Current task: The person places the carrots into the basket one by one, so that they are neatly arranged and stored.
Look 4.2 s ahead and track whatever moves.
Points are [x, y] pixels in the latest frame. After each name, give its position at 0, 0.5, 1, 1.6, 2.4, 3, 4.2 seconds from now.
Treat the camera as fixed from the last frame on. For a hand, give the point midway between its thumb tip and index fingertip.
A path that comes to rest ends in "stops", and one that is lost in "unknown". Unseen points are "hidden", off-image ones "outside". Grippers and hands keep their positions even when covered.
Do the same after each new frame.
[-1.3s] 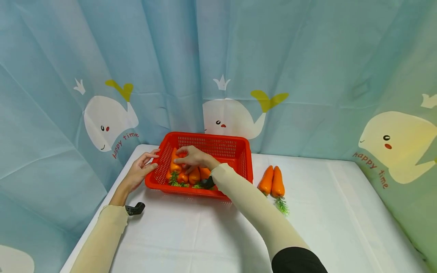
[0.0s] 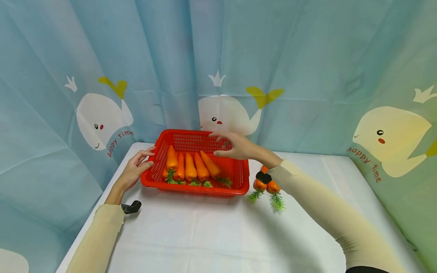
orange carrot with green leaves: [273, 184] [273, 184] [273, 184] [273, 184] [271, 177] [271, 178] [275, 171]
right hand: [220, 146] [245, 145] [264, 148] [278, 158] [278, 171] [278, 172] [282, 167]

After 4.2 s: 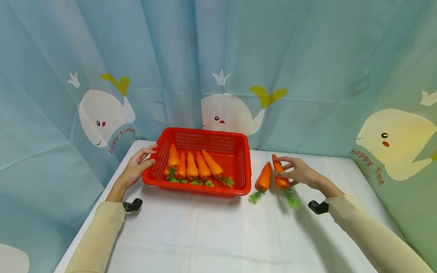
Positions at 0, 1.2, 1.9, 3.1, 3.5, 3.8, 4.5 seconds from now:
orange carrot with green leaves: [280, 173] [273, 148] [230, 141] [189, 159] [186, 162] stops
right hand: [285, 167] [280, 143] [236, 138] [192, 154] stops

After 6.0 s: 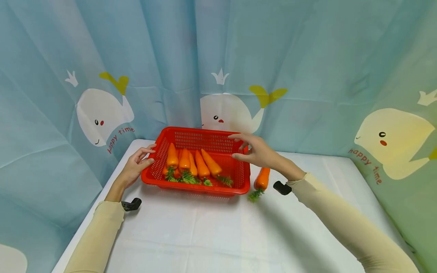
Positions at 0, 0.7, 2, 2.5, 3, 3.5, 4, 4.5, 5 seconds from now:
orange carrot with green leaves: [263, 177] [263, 177] [263, 177] [263, 177] [263, 177] [263, 177] [266, 172] [272, 167] [280, 165]
right hand: [239, 149] [270, 152] [272, 166] [271, 170] [269, 171] [270, 172] [273, 169] [281, 163] [289, 161]

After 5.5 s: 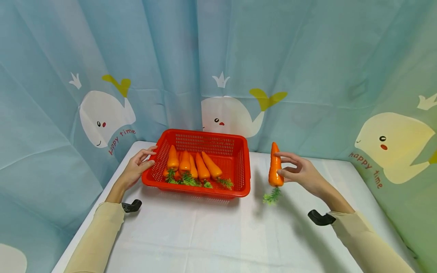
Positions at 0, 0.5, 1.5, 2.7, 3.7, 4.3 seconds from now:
orange carrot with green leaves: [276, 166] [260, 157] [210, 155] [199, 164] stops
right hand: [286, 163] [268, 154] [214, 152] [203, 160] [201, 160] unknown

